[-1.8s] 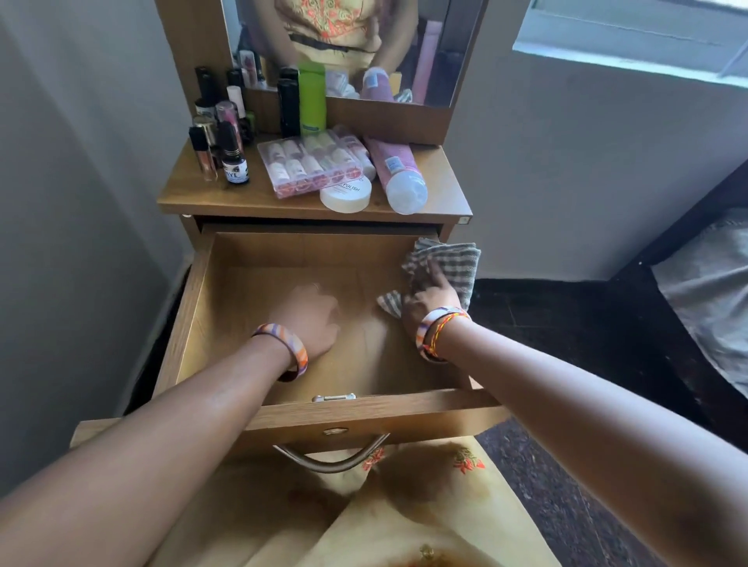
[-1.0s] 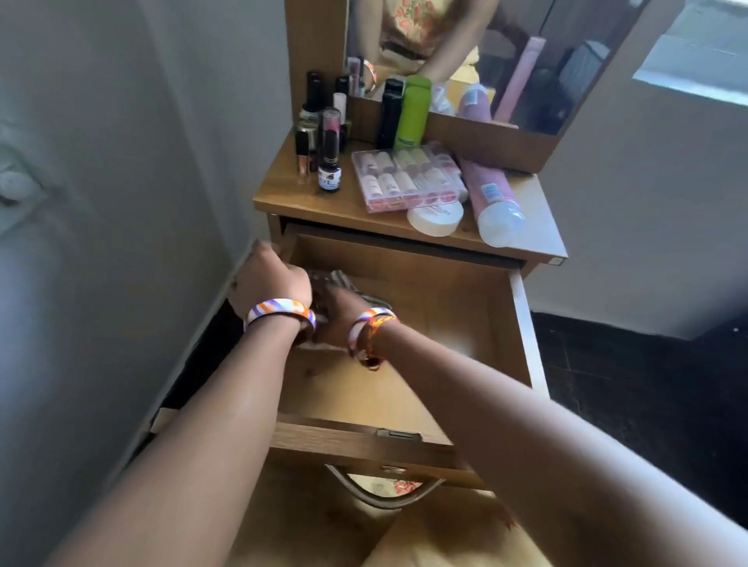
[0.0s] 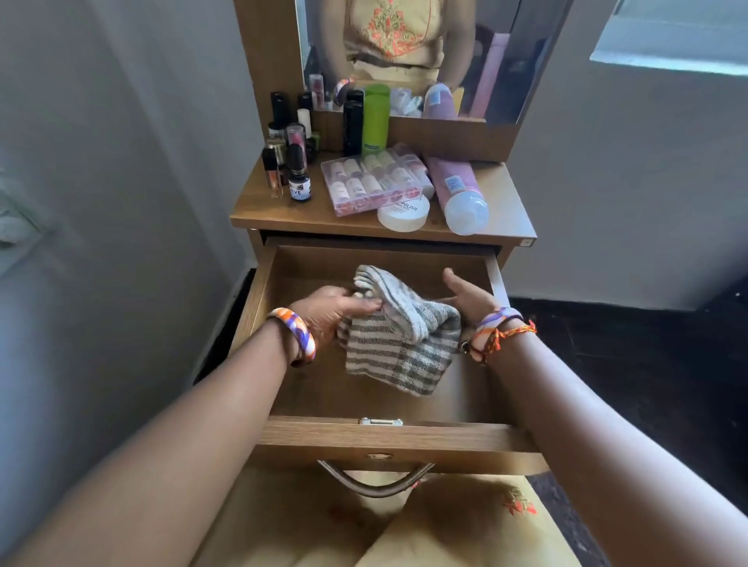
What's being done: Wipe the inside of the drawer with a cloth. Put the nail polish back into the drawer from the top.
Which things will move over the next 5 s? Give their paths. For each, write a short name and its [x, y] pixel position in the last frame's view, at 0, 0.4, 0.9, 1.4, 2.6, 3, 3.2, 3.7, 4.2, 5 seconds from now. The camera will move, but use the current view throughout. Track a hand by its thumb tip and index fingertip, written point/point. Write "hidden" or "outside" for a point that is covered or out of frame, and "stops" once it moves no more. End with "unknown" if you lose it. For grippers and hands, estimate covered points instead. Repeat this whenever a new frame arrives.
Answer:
striped cloth: [400, 333] [380, 315] [377, 315] [383, 327] [540, 162] [530, 190] [516, 179] [509, 169] [506, 181] [506, 181]
left hand: [389, 306]/[388, 316] [360, 297]/[363, 306] [364, 314]/[353, 295] [363, 329]/[356, 284] [549, 163]/[510, 118] [528, 221]/[524, 166] [510, 208]/[511, 184] [504, 183]/[502, 173] [314, 81]/[320, 70] [261, 97]/[266, 99]
right hand: [437, 269]/[401, 308] [402, 300]/[396, 301] [399, 322]/[403, 288] [402, 324]/[399, 290] [548, 176]/[546, 171] [519, 215]/[548, 197] [512, 203]/[536, 204] [531, 174]/[548, 171] [369, 115]/[359, 91] [301, 76]/[306, 86]

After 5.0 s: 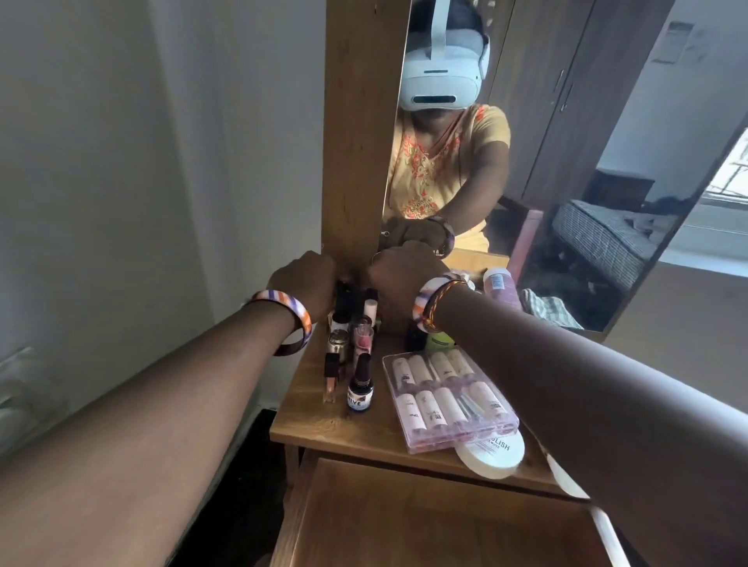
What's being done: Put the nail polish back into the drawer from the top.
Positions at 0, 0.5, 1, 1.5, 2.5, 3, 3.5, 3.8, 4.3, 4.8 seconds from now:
orange nail polish with black cap: [342, 299] [337, 295] [341, 249] [377, 463] [336, 508] [336, 511] [332, 488] [331, 485] [332, 493] [332, 493]
green nail polish with black cap: hidden [365, 298] [384, 253] [431, 453] [370, 510] [371, 508] [369, 498] stops
left hand: [328, 283]/[331, 281] [327, 264]/[338, 264] [324, 214]/[347, 214] [367, 407]/[388, 388] [314, 472]/[342, 455] [312, 484]/[333, 450] [337, 529]/[326, 517] [338, 533]/[329, 509] [375, 543]/[369, 539] [377, 291]/[370, 305]
right hand: [376, 274]/[378, 279] [378, 253]/[377, 256] [408, 209]/[403, 199] [460, 399]/[433, 375] [395, 490]/[368, 468] [405, 519]/[388, 498] [383, 558]/[381, 524] [373, 541]/[367, 513] outside/[367, 562] [409, 330]/[402, 323]

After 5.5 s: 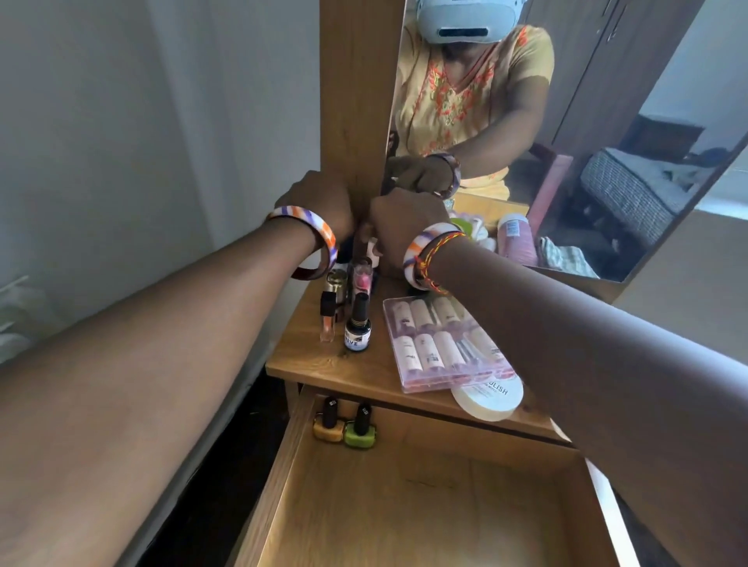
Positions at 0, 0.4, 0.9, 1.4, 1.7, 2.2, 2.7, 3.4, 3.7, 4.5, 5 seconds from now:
square beige nail polish with black cap: hidden [340, 223] [342, 293] [334, 461] [324, 452] stops
dark nail polish with white cap: [373, 257] [390, 227] [404, 283] [371, 459] [359, 446] [350, 453] stops
clear nail polish with round black cap: [340, 264] [340, 264] [340, 264] [340, 264] [340, 264] [340, 264] [340, 264] [340, 264] [338, 251] [330, 204] [337, 374]
nail polish with rose-gold cap: hidden hidden hidden hidden hidden hidden hidden hidden hidden [381, 211] [389, 348]
left hand: [334, 206]/[333, 214] [344, 164]/[331, 165] [361, 209]/[337, 204] [336, 409]/[336, 414] [333, 419]/[324, 415] [331, 413]/[320, 416] [343, 389]/[334, 383] [347, 207]/[341, 203] [347, 257]/[336, 248] [342, 162]/[331, 159] [362, 338]/[354, 317]
right hand: [373, 229]/[374, 220] [410, 179]/[394, 171] [421, 247]/[413, 209] [375, 454]/[366, 420] [379, 430]/[365, 413] [359, 435]/[350, 423] [367, 424]/[359, 408] [402, 228]/[381, 228] [367, 239]/[361, 236] [407, 160]/[383, 159] [414, 328]/[387, 290]

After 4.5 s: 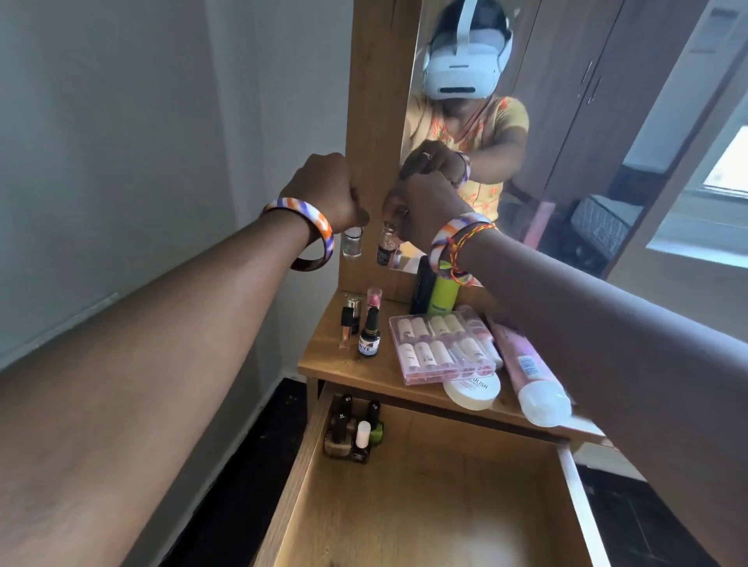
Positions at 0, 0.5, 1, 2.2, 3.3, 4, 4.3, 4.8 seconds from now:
clear nail polish with round black cap: [352, 241] [357, 360] [327, 482] [319, 487] stops
nail polish with rose-gold cap: [388, 247] [394, 339] [351, 478] [341, 488] stops
dark nail polish with gold cap: [353, 311] [353, 311] [353, 311] [353, 311] [351, 311] [356, 308] [351, 445] [314, 527]
pink and coral lip balm tube: [374, 300] [374, 300] [374, 300] [374, 300] [374, 298] [405, 309] [406, 396] [391, 508]
left hand: [361, 212]/[353, 210] [376, 331]/[370, 317] [333, 466]/[340, 448] [341, 457]/[343, 434] [359, 291]/[349, 292] [365, 278]/[364, 278] [364, 414]/[366, 405] [337, 507]/[340, 489]
right hand: [407, 211]/[390, 210] [412, 324]/[393, 299] [359, 484]/[354, 452] [351, 480]/[344, 440] [380, 293]/[366, 284] [424, 281]/[415, 267] [418, 364]/[412, 350] [400, 475]/[390, 458]

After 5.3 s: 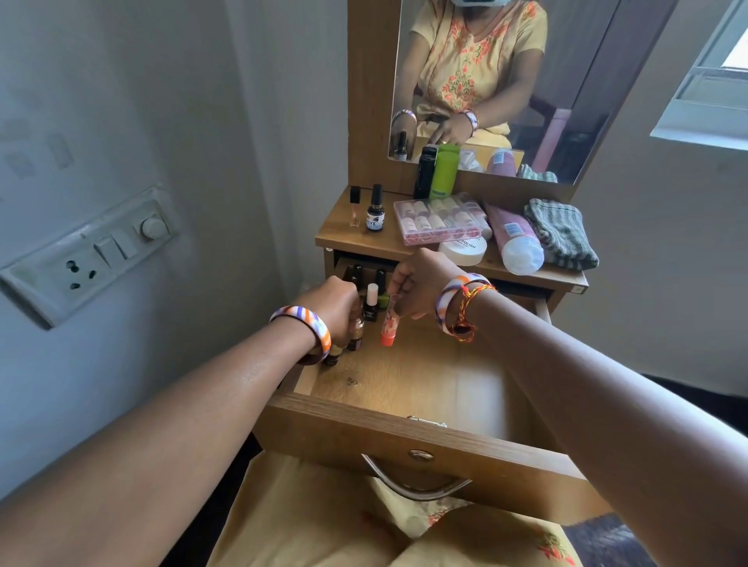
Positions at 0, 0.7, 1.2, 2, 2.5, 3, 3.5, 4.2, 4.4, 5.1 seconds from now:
pink and coral lip balm tube: [389, 327] [386, 333] [396, 327] [399, 325] [376, 367] [341, 377] [339, 379] [331, 376] stops
slim peach gloss tube with black cap: [354, 206] [354, 206] [353, 210] [352, 218] [333, 362] [318, 373] stops
left hand: [346, 332]/[350, 323] [344, 320]/[348, 316] [361, 212]/[357, 197] [354, 201]/[354, 194] [339, 355]/[346, 346] [328, 355]/[325, 349] [327, 364]/[328, 352] [325, 359]/[326, 355] [323, 357]/[326, 353] [323, 347]/[326, 345]
right hand: [394, 308]/[390, 298] [388, 313]/[385, 303] [401, 309]/[395, 300] [408, 307]/[399, 299] [380, 346]/[375, 335] [341, 360]/[341, 340] [337, 365]/[336, 347] [336, 385]/[332, 366] [333, 381]/[331, 364] [330, 375]/[331, 360]

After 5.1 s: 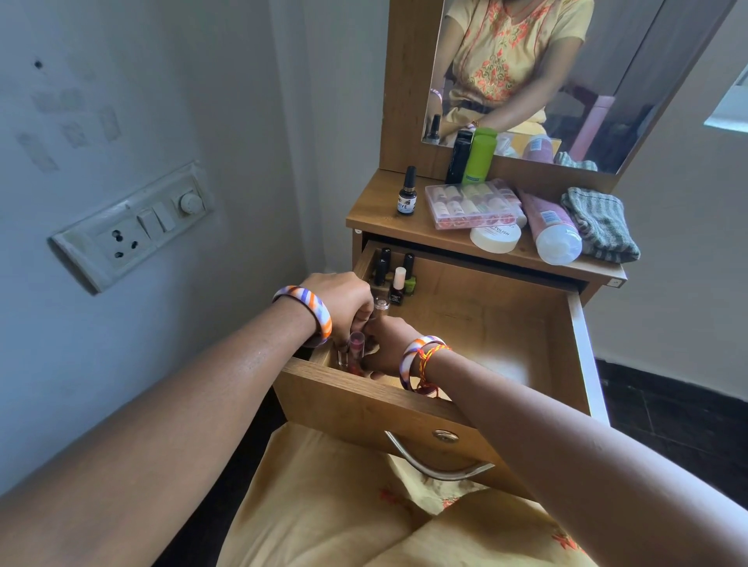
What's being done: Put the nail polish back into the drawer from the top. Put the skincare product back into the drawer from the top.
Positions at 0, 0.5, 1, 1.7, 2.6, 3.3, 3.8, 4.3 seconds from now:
black bottle: [458, 161] [458, 161] [458, 161] [456, 167] [506, 219] [516, 341] [550, 343] [553, 331]
lime green bottle: [479, 158] [479, 158] [479, 158] [477, 157] [544, 207] [546, 315] [555, 301] [551, 301]
left hand: [351, 327]/[354, 324] [350, 333]/[359, 317] [443, 162]/[442, 152] [464, 139]/[466, 139] [522, 185]/[517, 180] [534, 325]/[525, 311] [564, 327]/[557, 310] [558, 331]/[537, 293]
right hand: [356, 354]/[357, 340] [365, 360]/[360, 337] [444, 198]/[432, 199] [473, 144]/[473, 130] [549, 187]/[555, 162] [549, 313]/[549, 285] [570, 309]/[552, 283] [591, 311]/[569, 297]

